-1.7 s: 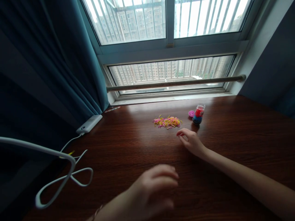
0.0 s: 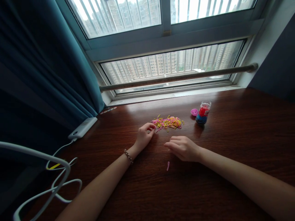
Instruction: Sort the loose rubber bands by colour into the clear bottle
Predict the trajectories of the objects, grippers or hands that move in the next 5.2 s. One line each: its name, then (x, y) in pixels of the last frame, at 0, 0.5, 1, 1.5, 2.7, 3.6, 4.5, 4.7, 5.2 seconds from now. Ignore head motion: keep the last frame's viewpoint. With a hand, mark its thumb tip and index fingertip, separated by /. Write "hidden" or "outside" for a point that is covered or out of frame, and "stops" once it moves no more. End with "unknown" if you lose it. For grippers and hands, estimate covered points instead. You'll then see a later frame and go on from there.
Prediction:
pink rubber band: (154, 128) (166, 156) (166, 156) (166, 156) (166, 156) (166, 156) (166, 156) (166, 156) hidden
pink rubber band: hidden hidden hidden (157, 131) (170, 158) (170, 158) hidden hidden hidden
pink rubber band: hidden hidden hidden hidden (181, 125) (176, 158) stops
left hand: (155, 129)/(157, 129) (162, 134)/(162, 134) (158, 133)/(160, 132) (156, 132)/(156, 131) (161, 134)/(162, 131) (159, 133)/(161, 132) (170, 152)/(170, 151) (162, 138)/(164, 136) (154, 129)/(156, 122)
right hand: (171, 149)/(167, 148) (181, 126)/(181, 123) (181, 125)/(181, 118) (182, 124)/(180, 123) (180, 124)/(180, 123) (176, 127)/(176, 131) (181, 127)/(179, 129) (181, 127)/(178, 126) (183, 123)/(178, 120)

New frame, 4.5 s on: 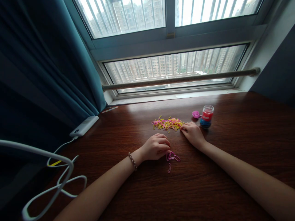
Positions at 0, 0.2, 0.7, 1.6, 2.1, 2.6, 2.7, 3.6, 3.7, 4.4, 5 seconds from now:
pink rubber band: hidden hidden hidden hidden (154, 127) (162, 132) (163, 132) (169, 147) (172, 151) hidden hidden
left hand: (171, 153)/(171, 153) (163, 139)/(165, 137) (155, 130)/(158, 123) (152, 129)/(153, 127) (153, 129)/(155, 127) (160, 133)/(161, 133) (161, 133)/(161, 135) (169, 146)/(168, 149) (172, 152)/(171, 154) (149, 127)/(150, 121) (151, 129)/(151, 124)
right hand: (182, 129)/(180, 131) (182, 128)/(179, 127) (185, 125)/(180, 121) (203, 108)/(200, 105) (184, 127)/(177, 121) (183, 128)/(179, 121) (183, 127)/(179, 120) (185, 126)/(180, 121) (186, 125)/(180, 121) (185, 126)/(182, 123) (186, 125)/(182, 124)

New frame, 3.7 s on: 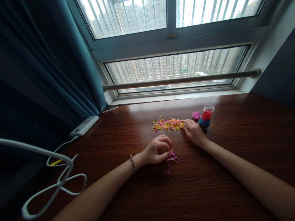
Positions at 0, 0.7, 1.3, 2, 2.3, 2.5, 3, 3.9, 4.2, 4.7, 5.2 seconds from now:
pink rubber band: hidden hidden hidden (156, 131) (156, 131) (156, 131) (156, 131) (156, 132) (155, 136) (155, 136) (164, 149)
left hand: (171, 153)/(171, 155) (149, 127)/(151, 121) (151, 129)/(152, 124) (150, 127)/(151, 124) (151, 128)/(151, 125) (151, 127)/(151, 126) (155, 129)/(155, 130) (154, 132)/(154, 132) (153, 132)/(155, 132) (155, 130)/(155, 130) (164, 144)/(165, 144)
right hand: (186, 126)/(180, 122) (185, 127)/(182, 124) (186, 125)/(182, 125) (185, 125)/(182, 124) (184, 125)/(182, 125) (182, 128)/(180, 128) (177, 138)/(172, 136) (183, 129)/(176, 127) (184, 126)/(181, 126) (173, 150)/(167, 149) (182, 128)/(179, 127)

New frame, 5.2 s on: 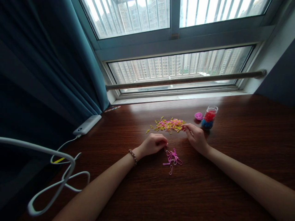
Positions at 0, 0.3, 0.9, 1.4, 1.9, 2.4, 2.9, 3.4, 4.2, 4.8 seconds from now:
left hand: (166, 144)/(167, 145) (161, 135)/(164, 134) (153, 128)/(154, 128) (157, 131)/(160, 128) (154, 130)/(157, 125) (150, 129)/(157, 125) (161, 134)/(163, 131) (173, 154)/(178, 153) (167, 138)/(169, 132) (164, 136)/(164, 137)
right hand: (185, 128)/(181, 128) (186, 126)/(183, 126) (187, 126)/(184, 126) (187, 126)/(184, 127) (188, 125)/(185, 126) (188, 125)/(185, 125) (185, 130)/(184, 127) (187, 127)/(182, 126) (175, 146)/(170, 143) (182, 132)/(177, 129)

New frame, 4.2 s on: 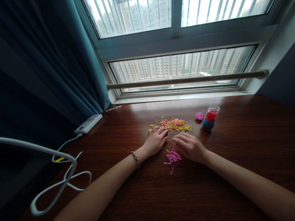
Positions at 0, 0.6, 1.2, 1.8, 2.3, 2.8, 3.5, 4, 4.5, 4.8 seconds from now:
pink rubber band: hidden (166, 136) hidden hidden (161, 165) stops
left hand: (168, 138)/(170, 132) (164, 136)/(165, 137) (173, 153)/(176, 154) (165, 137)/(169, 130) (162, 135)/(166, 130) (164, 138)/(167, 132) (170, 148)/(176, 148) (167, 138)/(170, 133) (158, 132)/(157, 130) (158, 128)/(161, 123)
right hand: (176, 146)/(171, 143) (182, 131)/(178, 129) (184, 128)/(184, 127) (179, 141)/(174, 141) (177, 142)/(171, 139) (176, 139)/(173, 132) (177, 140)/(174, 139) (175, 148)/(172, 149) (176, 142)/(173, 144) (179, 129)/(175, 125)

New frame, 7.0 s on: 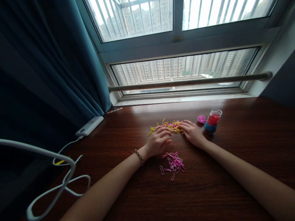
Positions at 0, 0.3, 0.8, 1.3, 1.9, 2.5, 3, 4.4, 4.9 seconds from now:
left hand: (170, 141)/(172, 141) (165, 133)/(169, 130) (163, 133)/(167, 132) (163, 132)/(164, 131) (163, 133)/(169, 131) (163, 130)/(165, 130) (176, 145)/(173, 146) (167, 136)/(166, 135) (167, 135)/(167, 134)
right hand: (183, 130)/(177, 126) (185, 127)/(179, 124) (186, 126)/(181, 125) (185, 126)/(184, 126) (185, 126)/(184, 128) (186, 128)/(182, 124) (186, 126)/(184, 126) (188, 126)/(185, 123) (185, 129)/(182, 129)

